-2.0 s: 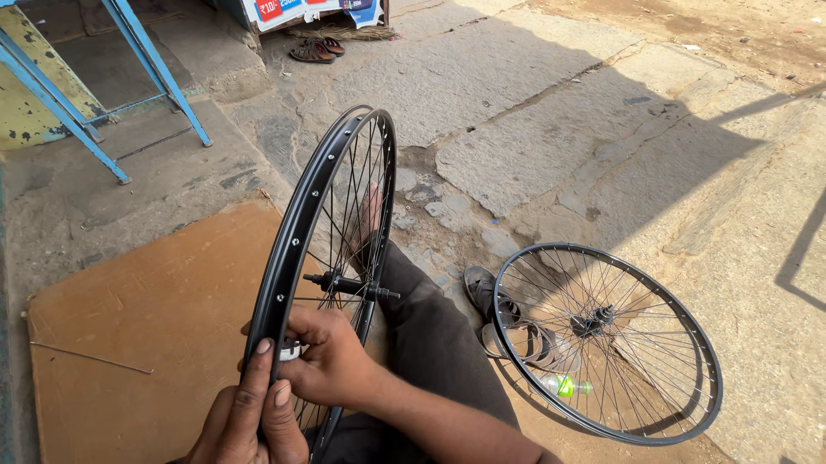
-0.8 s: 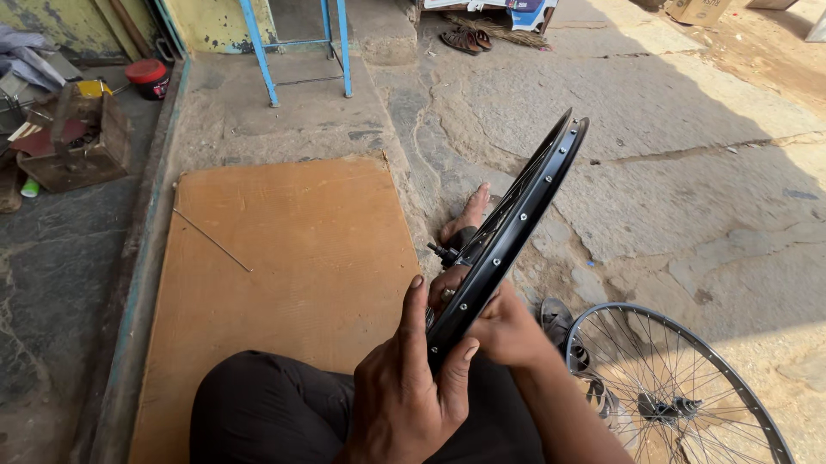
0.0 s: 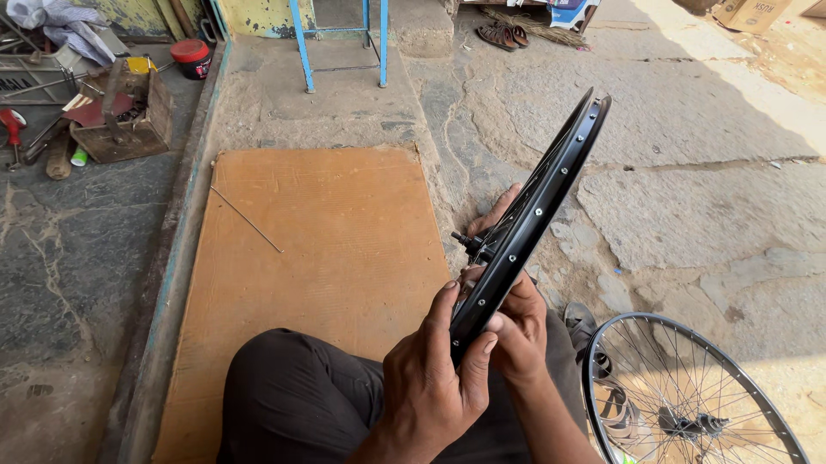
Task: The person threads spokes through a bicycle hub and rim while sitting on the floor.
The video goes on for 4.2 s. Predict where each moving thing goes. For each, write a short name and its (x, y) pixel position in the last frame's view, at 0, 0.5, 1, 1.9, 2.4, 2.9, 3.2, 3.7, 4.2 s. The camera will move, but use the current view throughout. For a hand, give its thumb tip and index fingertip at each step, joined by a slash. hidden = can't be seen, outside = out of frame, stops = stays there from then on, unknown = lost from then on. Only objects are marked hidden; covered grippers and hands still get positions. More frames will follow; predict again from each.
black spoked bicycle wheel: (511, 245) (507, 233) (508, 262) (512, 249) (507, 240) (514, 258) (515, 251) (527, 268) (521, 255)
small silver spoke wrench: (466, 287) (479, 289) (467, 303) (481, 307) (460, 291) (487, 306) (505, 317) (500, 304) (493, 296)
left hand: (490, 336)/(452, 284) (436, 344)/(447, 298) (450, 343)/(446, 290) (465, 342)/(464, 292) (445, 328)/(449, 283) (481, 357)/(440, 293) (486, 362)/(444, 297) (496, 371)/(457, 309) (495, 362)/(454, 301)
right hand: (495, 312)/(485, 282) (471, 300)/(476, 277) (452, 305)/(464, 278) (457, 317)/(467, 281) (464, 309)/(446, 279) (476, 320)/(480, 293) (494, 320)/(491, 289) (476, 310)/(487, 297) (486, 299)/(512, 310)

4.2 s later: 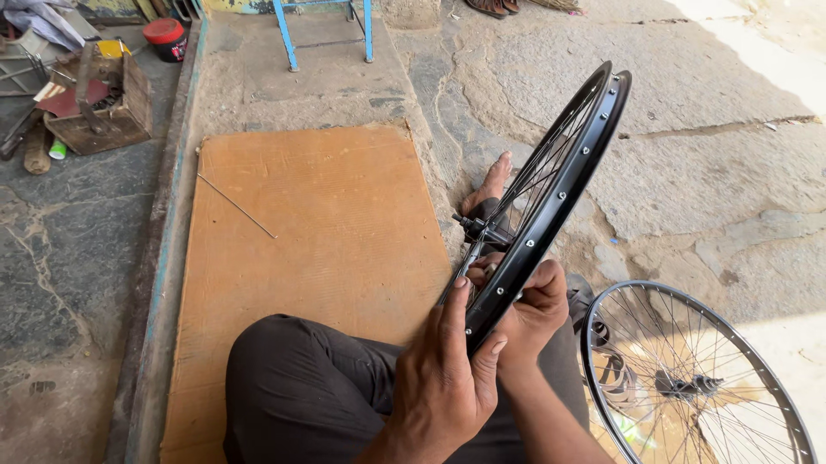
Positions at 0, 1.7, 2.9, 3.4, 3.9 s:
black spoked bicycle wheel: (523, 229) (497, 243) (510, 208) (496, 239) (497, 229)
small silver spoke wrench: (494, 272) (482, 281) (489, 216) (441, 250) (437, 261)
left hand: (503, 336)/(459, 277) outside/(645, 437) (432, 300)/(432, 252) (423, 283)/(424, 239) (427, 290)/(428, 243)
right hand: (488, 276)/(514, 285) (453, 285)/(445, 279) (478, 229)/(470, 214) (439, 257)/(441, 241) (419, 258)/(424, 228)

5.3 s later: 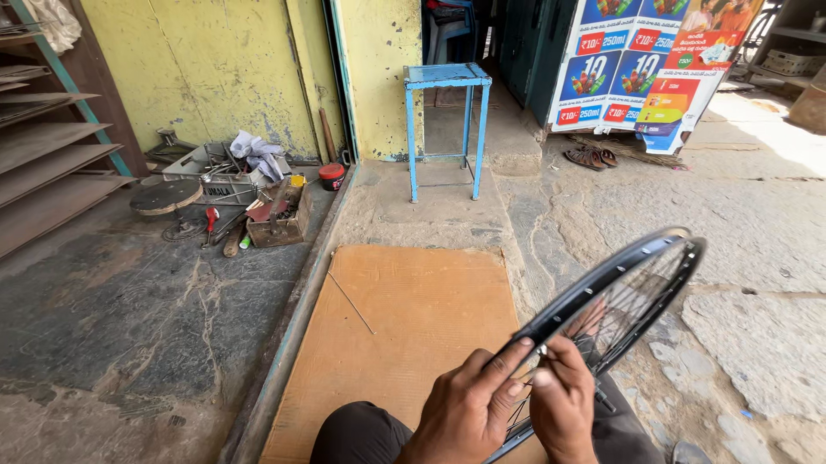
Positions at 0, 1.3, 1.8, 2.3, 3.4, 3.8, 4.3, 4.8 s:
black spoked bicycle wheel: (587, 348) (588, 335) (593, 329) (557, 370) (569, 342) (555, 340) (566, 350) (564, 350)
small silver spoke wrench: (542, 351) hidden hidden hidden hidden (538, 383) (530, 403) (526, 378)
left hand: (518, 379)/(525, 340) (551, 404)/(521, 340) (536, 412)/(537, 363) (556, 379)/(567, 326) (537, 460)/(533, 392) (520, 437)/(517, 376) (520, 437)/(517, 380) (515, 422)/(514, 369)
right hand: (522, 365)/(525, 336) (547, 374)/(557, 355) (570, 381)/(548, 360) (567, 358)/(552, 339) (583, 360)/(555, 345) (537, 390)/(535, 372) (502, 385)/(509, 359) (525, 406)/(533, 374)

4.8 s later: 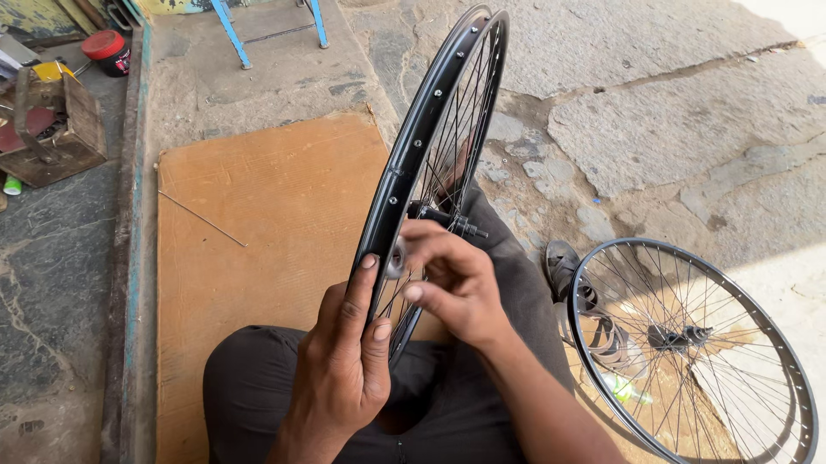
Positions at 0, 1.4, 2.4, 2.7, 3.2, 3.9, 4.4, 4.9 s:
black spoked bicycle wheel: (432, 213) (442, 203) (466, 205) (465, 204) (456, 226) (461, 190) (457, 204) (444, 201)
small silver spoke wrench: (396, 258) hidden (445, 277) (453, 265) (466, 261) (489, 256) (425, 250) (411, 249)
left hand: (389, 316)/(376, 256) (431, 338)/(391, 269) (423, 327)/(419, 283) (429, 303)/(432, 280) (448, 359)/(433, 291) (411, 323)/(415, 275) (405, 303)/(400, 248) (398, 309)/(343, 245)
right hand: (402, 288)/(402, 251) (429, 280)/(424, 253) (449, 280)/(434, 267) (448, 271)/(441, 250) (464, 310)/(461, 270) (468, 269)/(481, 226) (442, 239)/(398, 231) (400, 281)/(387, 256)

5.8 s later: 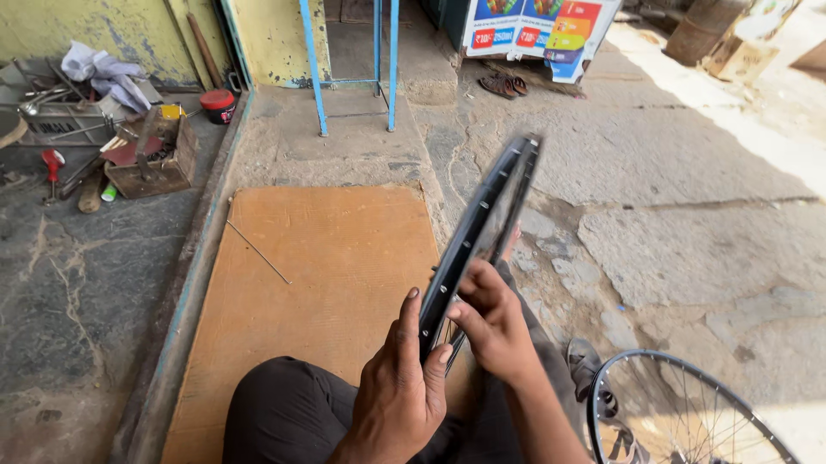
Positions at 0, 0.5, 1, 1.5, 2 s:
black spoked bicycle wheel: (475, 258) (479, 262) (492, 257) (520, 266) (528, 271)
left hand: (449, 345)/(413, 289) (430, 322)/(410, 270) (456, 315)/(426, 261) (463, 360)/(438, 302) (492, 366)/(464, 303)
right hand: (453, 299)/(456, 271) (429, 296)/(416, 279) (435, 287)/(431, 261) (514, 311)/(473, 303) (483, 315)/(480, 276)

